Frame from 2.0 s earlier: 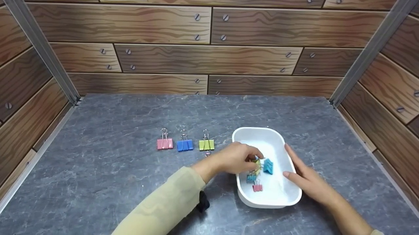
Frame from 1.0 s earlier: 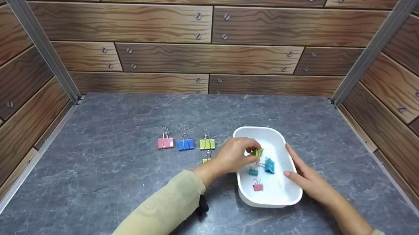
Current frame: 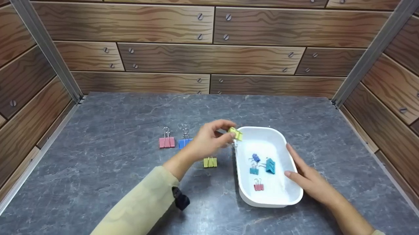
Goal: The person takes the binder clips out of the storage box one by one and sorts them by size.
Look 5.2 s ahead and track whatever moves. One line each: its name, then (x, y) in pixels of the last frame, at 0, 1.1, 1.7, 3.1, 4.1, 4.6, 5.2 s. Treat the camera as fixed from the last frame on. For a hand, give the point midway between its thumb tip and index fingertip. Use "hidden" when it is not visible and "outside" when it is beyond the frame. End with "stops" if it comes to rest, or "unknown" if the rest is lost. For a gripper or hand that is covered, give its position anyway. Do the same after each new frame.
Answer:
medium yellow binder clip: (236, 134) (190, 165) (190, 167) (189, 164) stops
left hand: (241, 134) (200, 159) (198, 160) (199, 158) (229, 141) (266, 150) (274, 155)

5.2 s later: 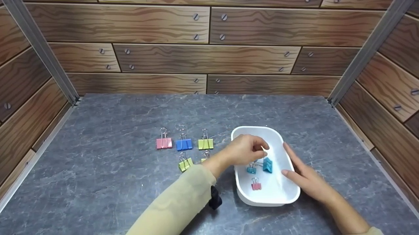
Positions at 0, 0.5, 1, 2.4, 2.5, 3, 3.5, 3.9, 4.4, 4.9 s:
medium teal binder clip: (267, 165) (267, 165) (267, 166) (211, 136) (198, 136) (164, 153) (160, 161) stops
left hand: (271, 154) (272, 160) (271, 164) (219, 127) (206, 127) (175, 143) (170, 152) stops

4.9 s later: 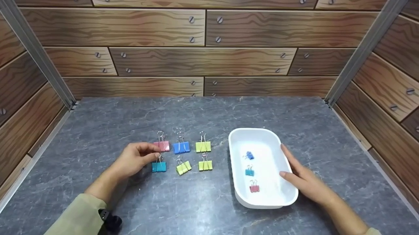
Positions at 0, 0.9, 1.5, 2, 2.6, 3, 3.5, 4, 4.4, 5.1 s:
small pink binder clip: (254, 189) (254, 189) (254, 189) (254, 189) (254, 189) (254, 189) (255, 189) (256, 186) (261, 178) (235, 161)
left hand: (167, 155) (225, 145) (264, 161) (263, 175) (262, 185) (261, 185) (261, 186) (263, 181) (265, 174) (239, 158)

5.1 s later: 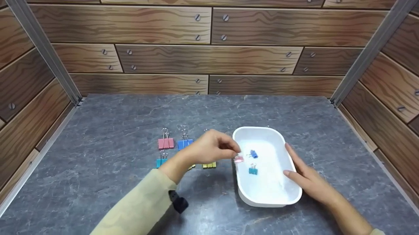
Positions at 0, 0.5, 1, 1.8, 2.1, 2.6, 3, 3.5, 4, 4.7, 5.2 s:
small pink binder clip: (239, 159) (216, 161) (210, 172) (210, 181) stops
left hand: (243, 156) (222, 158) (216, 168) (217, 177) (217, 178) (217, 178) (216, 172) (236, 158) (264, 157) (262, 166) (262, 168)

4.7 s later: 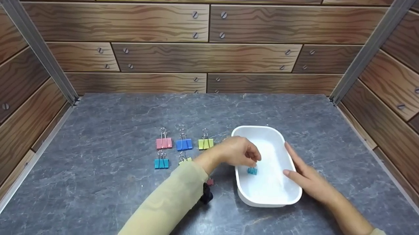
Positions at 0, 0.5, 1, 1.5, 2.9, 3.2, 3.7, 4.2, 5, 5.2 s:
small teal binder clip: (252, 171) (252, 171) (252, 172) (252, 171) (206, 159) (194, 172) (188, 182) stops
left hand: (261, 165) (261, 167) (261, 167) (262, 166) (215, 155) (204, 167) (198, 176) (197, 177) (195, 172) (197, 165)

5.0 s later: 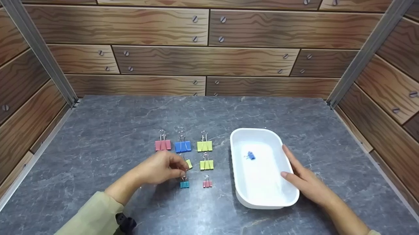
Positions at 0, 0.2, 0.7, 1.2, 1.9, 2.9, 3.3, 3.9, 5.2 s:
small blue binder clip: (251, 155) (251, 155) (251, 155) (251, 155) (251, 155) (253, 159) (252, 160) (254, 158) (172, 175)
left hand: (193, 174) (196, 167) (239, 151) (262, 149) (257, 154) (256, 160) (256, 161) (260, 156) (183, 170)

